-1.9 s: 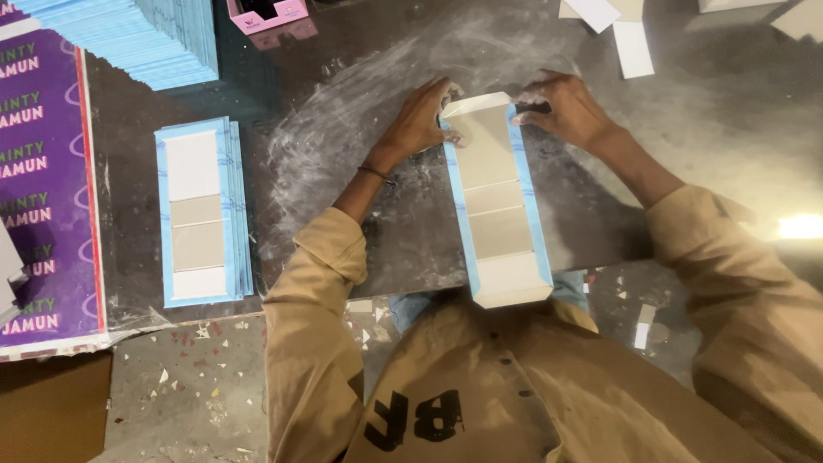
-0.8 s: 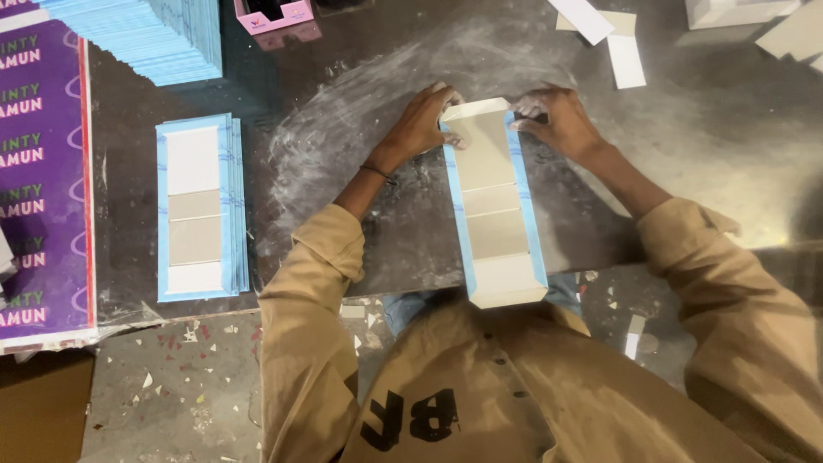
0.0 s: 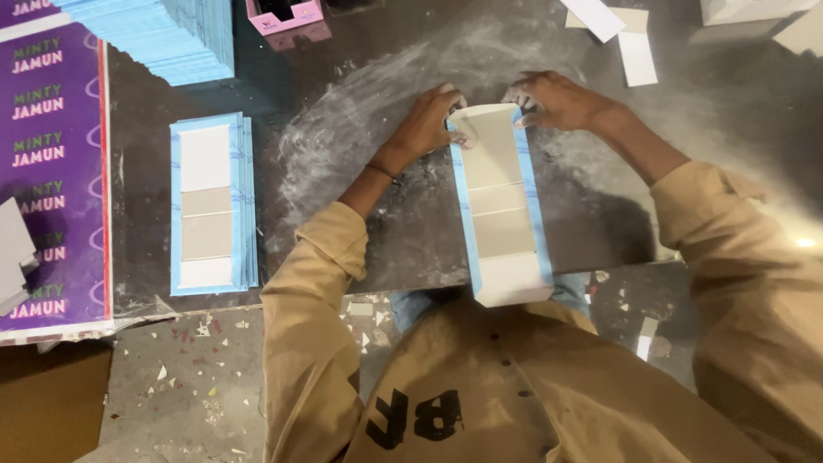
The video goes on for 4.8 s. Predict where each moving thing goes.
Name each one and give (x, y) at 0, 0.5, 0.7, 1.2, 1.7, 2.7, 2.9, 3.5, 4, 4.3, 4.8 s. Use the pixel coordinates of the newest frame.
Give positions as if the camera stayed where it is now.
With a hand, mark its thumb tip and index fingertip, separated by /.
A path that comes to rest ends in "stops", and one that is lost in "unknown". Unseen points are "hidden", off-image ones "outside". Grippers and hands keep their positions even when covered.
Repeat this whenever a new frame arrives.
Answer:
blue paper-wrapped cardboard box cover: (499, 203) (503, 200) (503, 204) (506, 206) (506, 209) (575, 188) (572, 174) (507, 194) (510, 195) (513, 204) (519, 211)
left hand: (467, 140)/(462, 111) (465, 136)/(462, 118) (462, 135)/(467, 116) (467, 148)/(478, 115) (465, 151)/(465, 126) (458, 242)/(456, 217) (497, 305)/(498, 272) (476, 126)/(480, 119) (467, 111)/(468, 109) (478, 137)/(481, 114) (478, 139)/(470, 127)
right hand: (520, 126)/(512, 103) (545, 120)/(516, 101) (516, 148)/(506, 111) (505, 153)/(517, 110) (510, 149)/(529, 113) (686, 251)/(636, 213) (623, 161)/(617, 154) (535, 141)/(529, 112) (538, 108)/(531, 102) (523, 136)/(525, 109) (533, 140)/(530, 120)

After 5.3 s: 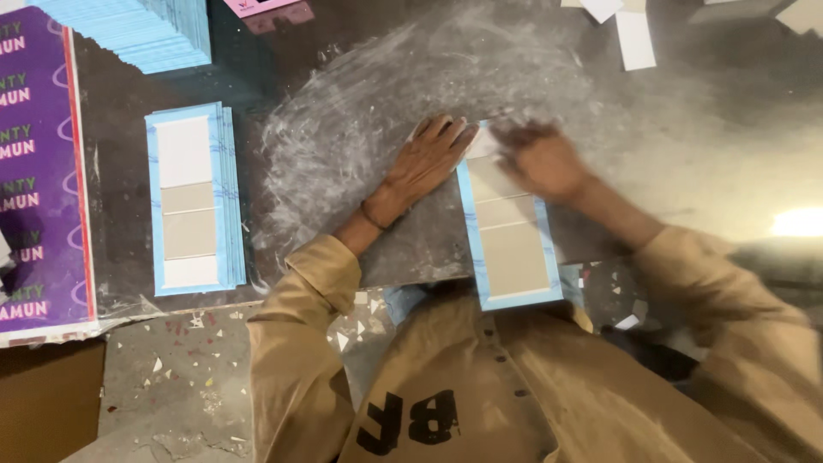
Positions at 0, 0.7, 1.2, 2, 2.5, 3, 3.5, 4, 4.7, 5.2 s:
blue paper-wrapped cardboard box cover: (507, 213) (519, 219) (516, 219) (489, 157) (547, 213) (564, 209) (587, 211) (539, 240) (271, 184) (105, 204)
left hand: (458, 152)/(472, 126) (465, 167)/(468, 125) (466, 172)/(460, 130) (419, 144)/(445, 144) (484, 189)/(494, 181) (483, 219)/(495, 211) (497, 248)/(505, 232) (491, 232)/(493, 229) (262, 155)/(265, 143) (90, 143)/(70, 128)
right hand: (498, 163)/(496, 124) (484, 169)/(488, 132) (570, 233)/(576, 208) (543, 233)/(533, 229) (608, 180)/(595, 203) (644, 186)/(628, 212) (660, 192)/(689, 190) (578, 226)/(560, 230) (520, 259)/(511, 260) (526, 242)/(520, 245)

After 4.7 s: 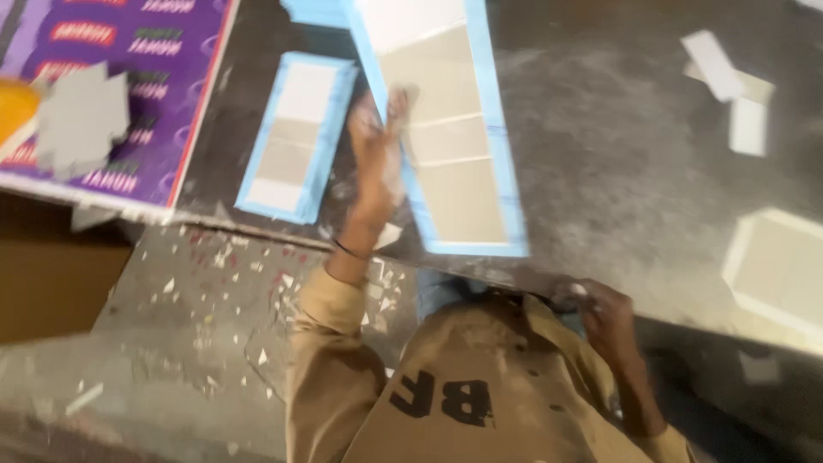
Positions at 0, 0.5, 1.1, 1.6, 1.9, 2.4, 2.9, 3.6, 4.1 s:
blue paper-wrapped cardboard box cover: (437, 109) (260, 89) (299, 144) (313, 147) (318, 132) stops
blue paper-wrapped cardboard box cover: (784, 277) (784, 277) (784, 277) (784, 277) outside outside (802, 318) (665, 244) (600, 225)
left hand: (403, 98)/(405, 91) (252, 43)/(242, 25) (362, 121)/(318, 82) (341, 148)/(281, 112) (342, 140)/(275, 97) (611, 270)/(661, 257) (639, 287)/(665, 292) (585, 216)/(594, 192) (547, 198)/(557, 178)
right hand: (574, 288)/(564, 286) (589, 273)/(579, 275) (584, 280)/(578, 283) (620, 299)/(627, 288) (778, 293)/(822, 279) (627, 308)/(660, 279) outside/(807, 373) (693, 288)/(693, 280) (640, 227)/(647, 211)

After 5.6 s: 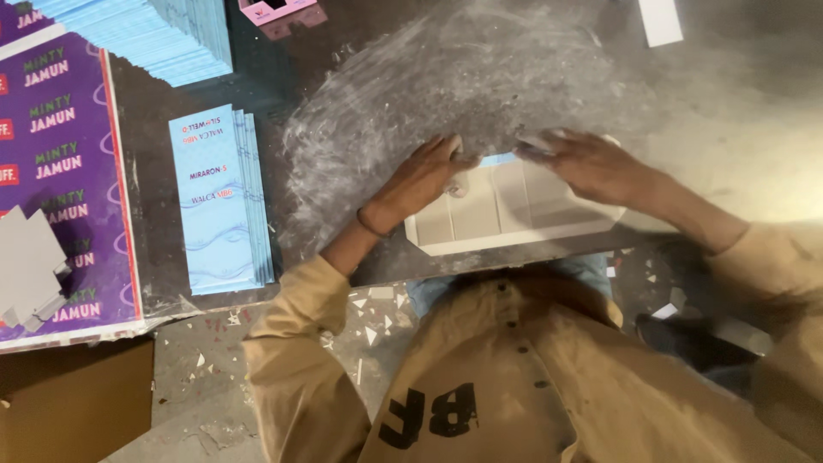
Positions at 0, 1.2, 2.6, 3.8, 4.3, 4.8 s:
left hand: (445, 184)/(472, 161) (427, 208)/(422, 171) (466, 183)/(464, 148) (470, 185)/(478, 158) (457, 203)/(460, 167) (431, 207)/(421, 174)
right hand: (572, 161)/(515, 146) (610, 177)/(637, 143) (547, 154)/(540, 131) (538, 181)/(530, 156) (502, 201)/(514, 185) (569, 174)/(580, 140)

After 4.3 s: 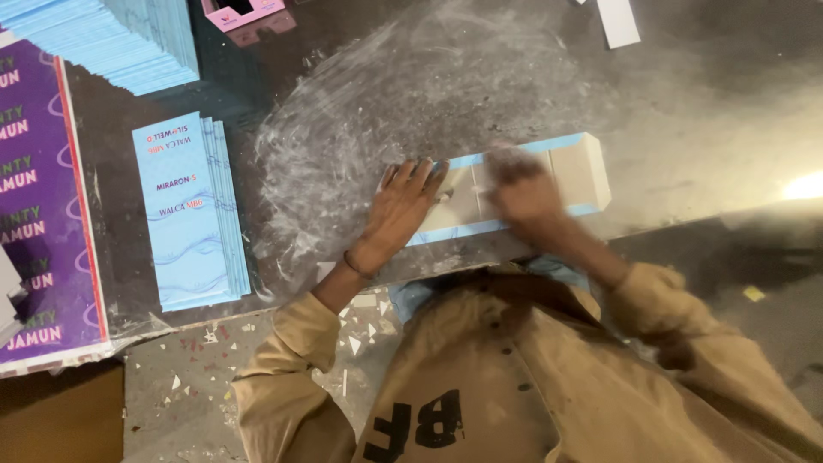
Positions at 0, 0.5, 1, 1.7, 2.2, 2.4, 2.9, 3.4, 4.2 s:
blue paper-wrapped cardboard box cover: (495, 190) (484, 189) (483, 194) (489, 195) (532, 208) (553, 226) (475, 182) (477, 184) (477, 191)
left hand: (438, 200)/(440, 163) (412, 205)/(401, 172) (427, 214)/(400, 173) (432, 208)/(408, 156) (491, 241)/(458, 190) (507, 255)/(479, 211) (443, 106)/(440, 90) (445, 112)/(435, 91) (445, 130)/(433, 101)
right hand: (484, 195)/(494, 180) (548, 166)/(557, 132) (545, 168)/(568, 131) (586, 173)/(612, 132) (572, 258)/(550, 260) (562, 260)/(553, 261) (504, 203)/(492, 185) (489, 92)/(488, 73) (490, 103)/(479, 80)

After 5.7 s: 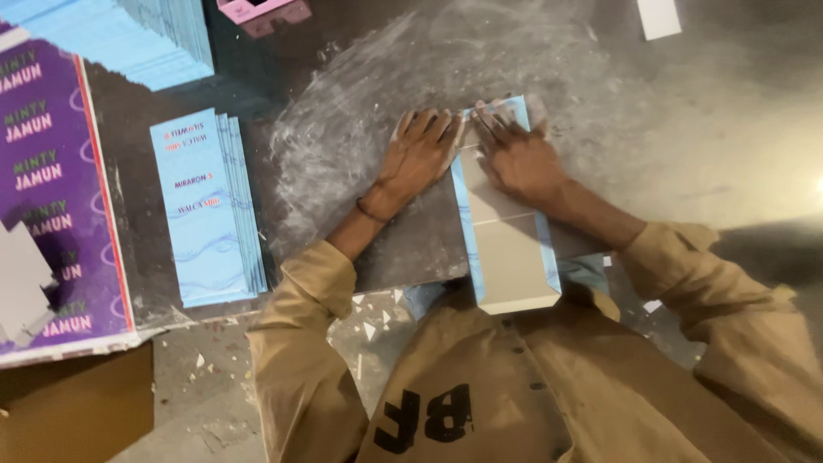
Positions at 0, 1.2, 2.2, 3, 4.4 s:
blue paper-wrapped cardboard box cover: (504, 206) (504, 214) (508, 204) (540, 191) (521, 223)
left hand: (453, 146)/(455, 116) (450, 152)/(449, 127) (452, 154)/(435, 141) (486, 282)/(487, 256) (470, 159)/(476, 131)
right hand: (480, 160)/(476, 118) (517, 138)/(527, 103) (620, 260)/(607, 272) (602, 159)/(588, 154) (532, 156)/(531, 115)

